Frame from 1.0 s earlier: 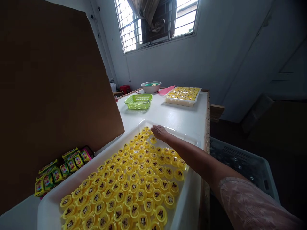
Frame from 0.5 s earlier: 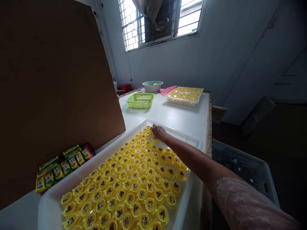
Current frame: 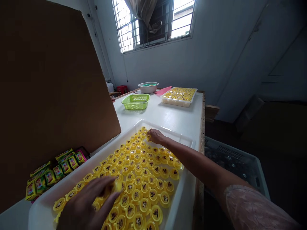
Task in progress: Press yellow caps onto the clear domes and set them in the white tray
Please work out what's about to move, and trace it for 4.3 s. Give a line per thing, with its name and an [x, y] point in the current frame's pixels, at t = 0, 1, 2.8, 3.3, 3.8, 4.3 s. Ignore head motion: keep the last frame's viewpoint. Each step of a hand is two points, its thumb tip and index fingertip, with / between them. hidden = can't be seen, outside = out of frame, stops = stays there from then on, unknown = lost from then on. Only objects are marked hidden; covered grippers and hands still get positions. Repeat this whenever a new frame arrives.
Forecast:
yellow cap with picture dome: [117, 186] [150, 137] hidden hidden hidden hidden
left hand: [118, 196]/[115, 182] [152, 141]/[150, 135] unknown
right hand: [149, 141]/[146, 136] [154, 130]/[151, 128] [130, 158]/[119, 154] unknown

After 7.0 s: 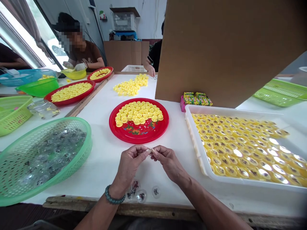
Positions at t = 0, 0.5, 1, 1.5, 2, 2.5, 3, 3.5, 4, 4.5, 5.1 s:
yellow plastic cap: hidden hidden hidden [140, 155] [141, 154] [144, 154] [146, 157] [156, 151] stops
clear dome with picture: [151, 151] [151, 153] [153, 153] [145, 162] [144, 154] [145, 153] [146, 156] [156, 150] stops
left hand: [150, 151]/[149, 150] [151, 154]/[151, 152] [153, 155]/[152, 152] [143, 161]/[144, 161] [138, 156]/[144, 151] [141, 156]/[147, 152] [147, 155]/[143, 151] [138, 155]/[138, 153] [129, 137]/[130, 135] [138, 125]/[140, 123] [137, 127]/[138, 125]
right hand: [153, 152]/[152, 155] [154, 152]/[153, 151] [157, 151]/[156, 148] [146, 167]/[143, 159] [145, 158]/[142, 152] [147, 155]/[142, 150] [149, 156]/[143, 156] [155, 155]/[151, 148] [141, 177]/[136, 179] [149, 168]/[147, 172] [153, 155]/[150, 151]

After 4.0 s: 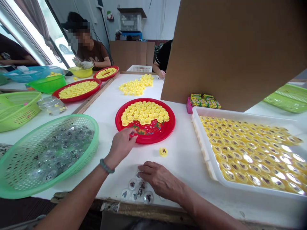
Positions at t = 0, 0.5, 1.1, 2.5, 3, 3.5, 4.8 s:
yellow plastic cap: hidden hidden [142, 128] hidden [150, 161] [148, 161] [163, 152]
clear dome with picture: hidden hidden [159, 160] [157, 158] [153, 166] [149, 161] [164, 150]
left hand: [136, 136]/[137, 134] [144, 125]/[146, 123] [143, 127]/[144, 125] [156, 160]/[157, 158] [153, 165]/[152, 167] [142, 162]/[149, 160] [151, 139]/[150, 138]
right hand: [148, 178]/[143, 180] [156, 169]/[154, 173] [162, 156]/[158, 152] [161, 157]/[162, 152] [155, 172]/[150, 162] [152, 163]/[147, 158] [168, 153]/[162, 152]

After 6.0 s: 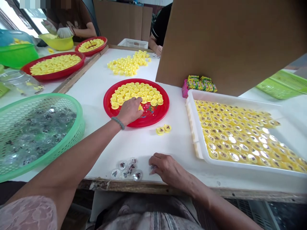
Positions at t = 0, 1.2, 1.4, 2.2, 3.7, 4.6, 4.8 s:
yellow plastic cap: [140, 107] [145, 138] [145, 138] [145, 138] [145, 138] [149, 145] [149, 146]
clear dome with picture: [152, 169] [159, 142] [156, 142] [150, 152] [156, 151] [152, 145] [149, 145]
left hand: [141, 110]/[141, 103] [160, 142]/[156, 143] [155, 139]/[156, 144] [142, 134]/[156, 137] [154, 147]/[155, 146] [148, 146]/[151, 143] [147, 146]/[151, 144]
right hand: [154, 169]/[153, 171] [161, 145]/[158, 129] [160, 143]/[158, 128] [155, 155]/[148, 151] [155, 155]/[153, 144] [155, 149]/[153, 141] [154, 148]/[149, 142]

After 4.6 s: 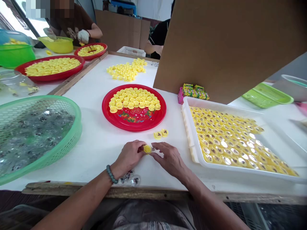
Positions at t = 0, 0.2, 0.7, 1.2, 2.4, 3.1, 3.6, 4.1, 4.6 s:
yellow plastic cap: [165, 133] [165, 133] [165, 133] [165, 133] [165, 133] hidden hidden hidden [160, 144]
clear dome with picture: [165, 132] [165, 132] [165, 132] [165, 132] [165, 132] hidden hidden hidden [160, 144]
yellow plastic cap: [158, 135] [158, 135] [158, 135] [158, 135] [158, 135] [158, 137] [161, 141] [160, 144] [157, 142]
clear dome with picture: [158, 134] [158, 134] [158, 134] [158, 134] [158, 134] hidden hidden hidden [159, 142]
yellow plastic cap: [147, 149] [147, 150] [148, 149] [149, 149] [151, 150] [154, 142] [156, 142] [159, 144] [155, 141]
clear dome with picture: [150, 149] [147, 149] [148, 148] [149, 148] [151, 149] [154, 141] [157, 141] [159, 143] [156, 141]
left hand: [146, 151]/[149, 147] [145, 150]/[149, 149] [146, 151]/[150, 147] [146, 150]/[149, 149] [149, 152]/[151, 151] [146, 145]/[146, 138] [154, 142]/[155, 138] unknown
right hand: [153, 154]/[151, 146] [152, 152]/[147, 147] [150, 152]/[147, 146] [150, 151]/[147, 147] [151, 150]/[153, 151] [156, 140]/[157, 130] [167, 144]/[161, 136] [165, 148]/[164, 138] [161, 148]/[161, 140]

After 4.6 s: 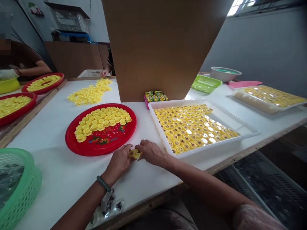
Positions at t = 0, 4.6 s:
right hand: [139, 159]/[138, 150] [212, 106]/[209, 103]

